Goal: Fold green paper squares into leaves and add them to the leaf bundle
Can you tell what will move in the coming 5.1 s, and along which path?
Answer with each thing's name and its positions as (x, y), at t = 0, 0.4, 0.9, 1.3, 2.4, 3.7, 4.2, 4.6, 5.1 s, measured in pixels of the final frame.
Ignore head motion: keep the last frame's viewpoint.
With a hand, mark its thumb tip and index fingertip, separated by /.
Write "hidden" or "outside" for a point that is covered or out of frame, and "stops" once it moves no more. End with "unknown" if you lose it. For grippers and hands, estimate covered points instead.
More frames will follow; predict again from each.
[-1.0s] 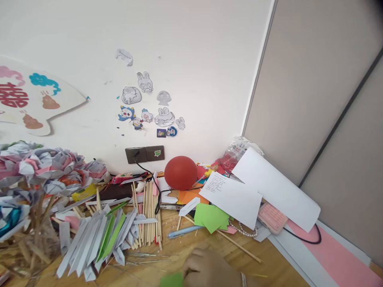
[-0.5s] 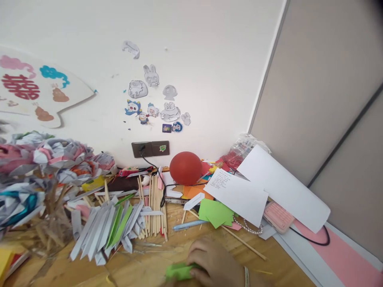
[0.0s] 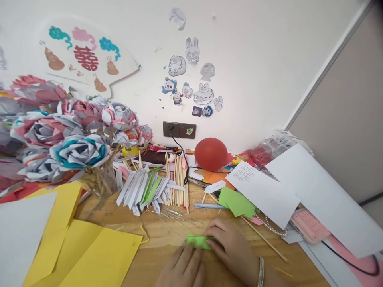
green paper folded into a leaf: (199, 242) (203, 242) (204, 242) (207, 245) (207, 243) (200, 262) (198, 248) (197, 240) (207, 243)
right hand: (209, 240)/(205, 242) (209, 243)/(208, 242) (205, 248)/(210, 242) (209, 251)/(212, 246) (209, 248)/(214, 243) (211, 257)/(208, 266) unknown

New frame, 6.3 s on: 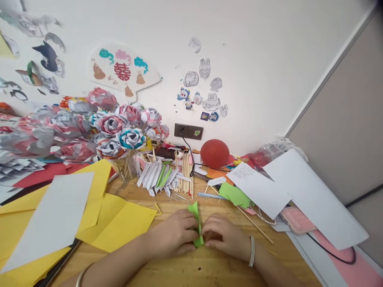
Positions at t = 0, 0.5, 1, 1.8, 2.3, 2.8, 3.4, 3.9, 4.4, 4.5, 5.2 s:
green paper folded into a leaf: (196, 223) (200, 221) (199, 218) (198, 217) (199, 216) (198, 219) (199, 225) (203, 218) stops
left hand: (197, 244)/(198, 244) (198, 240)/(197, 244) (199, 230)/(197, 235) (197, 229)/(194, 233) (196, 229)/(194, 228) (194, 228)/(196, 220) (183, 210)/(196, 208) (198, 227)/(199, 230) (198, 231)/(201, 237) (199, 231)/(199, 235) (197, 227)/(197, 230)
right hand: (201, 244)/(200, 240) (202, 238)/(203, 241) (201, 230)/(203, 233) (202, 231)/(204, 233) (199, 236)/(200, 230) (210, 221)/(205, 217) (213, 232)/(205, 220) (203, 227)/(204, 235) (204, 233)/(204, 234) (203, 233)/(205, 232) (203, 228)/(205, 229)

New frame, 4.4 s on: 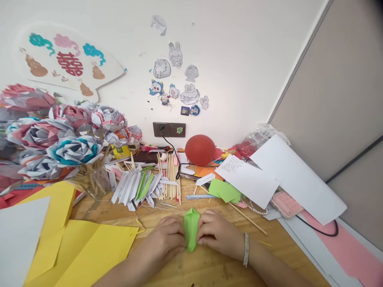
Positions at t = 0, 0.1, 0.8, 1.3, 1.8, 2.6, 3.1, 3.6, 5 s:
green paper folded into a leaf: (191, 228) (191, 228) (191, 225) (191, 226) (191, 227) (191, 228) (190, 222) stops
left hand: (188, 244)/(192, 249) (190, 243)/(189, 247) (188, 237)/(188, 241) (186, 237)/(189, 236) (186, 238)/(188, 235) (179, 229)/(181, 231) (180, 230)/(177, 239) (179, 225)/(179, 235) (174, 228)/(178, 228)
right hand: (195, 242)/(196, 244) (194, 243)/(196, 241) (194, 237)/(197, 237) (192, 252)/(195, 235) (204, 228)/(200, 225) (201, 240)/(201, 230) (202, 221)/(201, 223) (202, 224)/(203, 227) (205, 218)/(203, 217)

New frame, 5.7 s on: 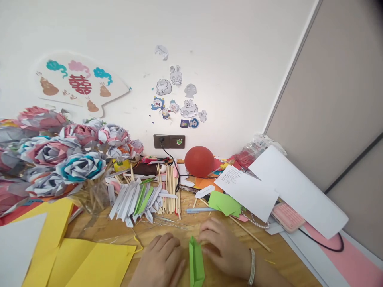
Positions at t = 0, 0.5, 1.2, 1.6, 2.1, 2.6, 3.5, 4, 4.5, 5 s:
green paper folded into a leaf: (196, 262) (192, 254) (193, 250) (189, 251) (188, 246) (189, 246) (187, 244) (192, 242) (188, 241) (187, 240)
right hand: (201, 249)/(197, 247) (199, 255)/(195, 240) (200, 258)/(203, 252) (197, 257)/(203, 253) (200, 247)/(202, 249) (200, 246)/(201, 246) (198, 241)/(203, 240) (200, 239)/(202, 234) (196, 238)/(198, 244) (196, 235)/(200, 232)

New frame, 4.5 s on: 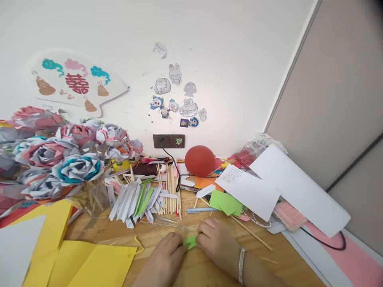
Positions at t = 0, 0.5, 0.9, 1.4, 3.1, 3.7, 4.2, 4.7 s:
green paper folded into a leaf: (190, 242) (189, 241) (191, 245) (189, 251) (151, 201) (144, 195) (149, 196) (149, 196)
green paper square: (226, 203) (226, 203) (226, 203) (226, 203) (226, 203) (221, 203) (221, 203) (191, 259)
left hand: (182, 249)/(186, 260) (176, 241)/(176, 247) (179, 248)/(180, 254) (179, 253)/(179, 264) (133, 219)/(147, 204) (144, 214)/(150, 204) (160, 234)/(170, 230) (179, 261)/(186, 264)
right hand: (197, 238)/(200, 244) (198, 235)/(202, 232) (193, 247)/(195, 243) (197, 248)/(195, 254) (210, 227)/(211, 236) (230, 211)/(224, 200) (231, 207)/(223, 206) (201, 254)/(197, 246)

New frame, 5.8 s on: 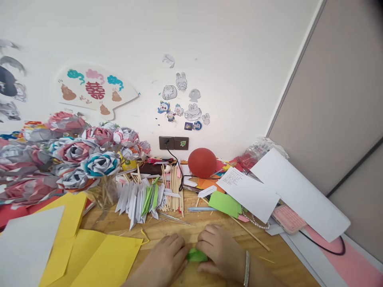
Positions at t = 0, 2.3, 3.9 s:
left hand: (184, 257)/(190, 252) (180, 257)/(185, 259) unknown
right hand: (194, 270)/(198, 254) (199, 269)/(206, 263) unknown

